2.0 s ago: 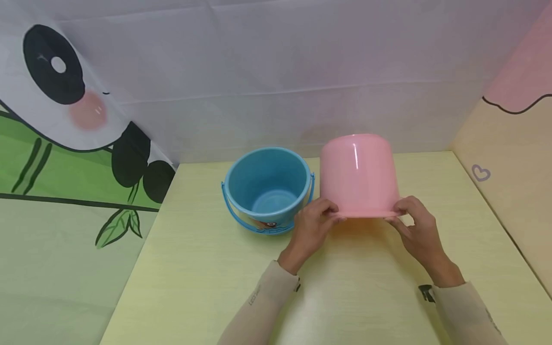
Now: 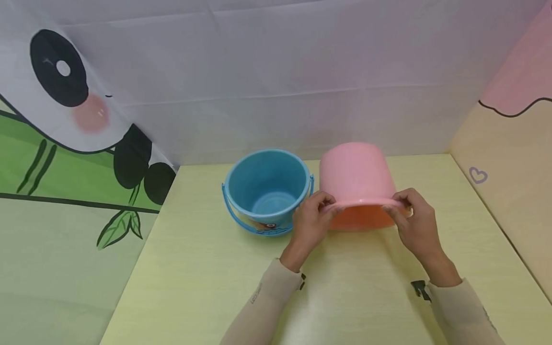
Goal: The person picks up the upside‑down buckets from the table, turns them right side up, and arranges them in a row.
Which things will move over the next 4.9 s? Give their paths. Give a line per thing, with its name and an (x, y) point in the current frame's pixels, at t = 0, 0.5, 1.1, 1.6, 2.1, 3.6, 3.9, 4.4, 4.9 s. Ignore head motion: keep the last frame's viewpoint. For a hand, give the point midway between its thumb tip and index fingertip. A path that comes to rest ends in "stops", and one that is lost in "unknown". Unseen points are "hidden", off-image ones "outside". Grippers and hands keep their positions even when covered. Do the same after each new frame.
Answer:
pink plastic bucket: (358, 186) (357, 194) (358, 195) (361, 203) (361, 207) (369, 206) (372, 206) (377, 207) (379, 217)
right hand: (378, 203) (378, 201) (379, 199) (378, 196) (376, 191) (406, 202) (408, 203) (413, 198) (419, 204)

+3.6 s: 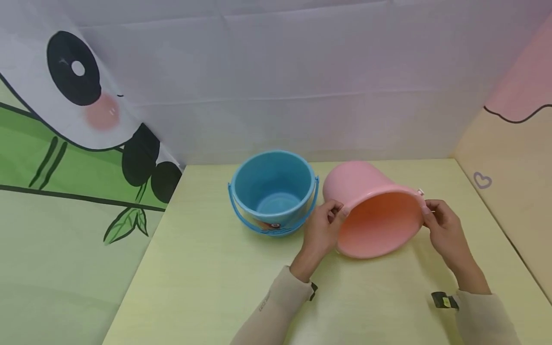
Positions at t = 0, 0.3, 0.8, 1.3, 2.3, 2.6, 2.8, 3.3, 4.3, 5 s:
pink plastic bucket: (373, 210) (376, 210) (381, 211) (383, 221) (380, 221) (379, 219) (379, 220) (381, 224) (384, 222) (384, 219)
left hand: (339, 211) (338, 210) (340, 208) (334, 213) (331, 210) (329, 209) (328, 208) (326, 209) (328, 203) (327, 200)
right hand: (410, 208) (413, 208) (418, 203) (424, 210) (422, 210) (420, 209) (419, 208) (420, 209) (420, 202) (417, 195)

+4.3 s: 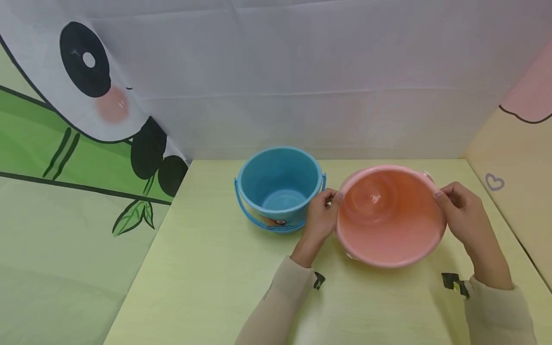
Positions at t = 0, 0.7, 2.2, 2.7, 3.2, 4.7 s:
pink plastic bucket: (391, 217) (391, 213) (393, 209) (399, 227) (398, 226) (396, 206)
right hand: (426, 197) (424, 190) (419, 180) (414, 192) (431, 200) (422, 181)

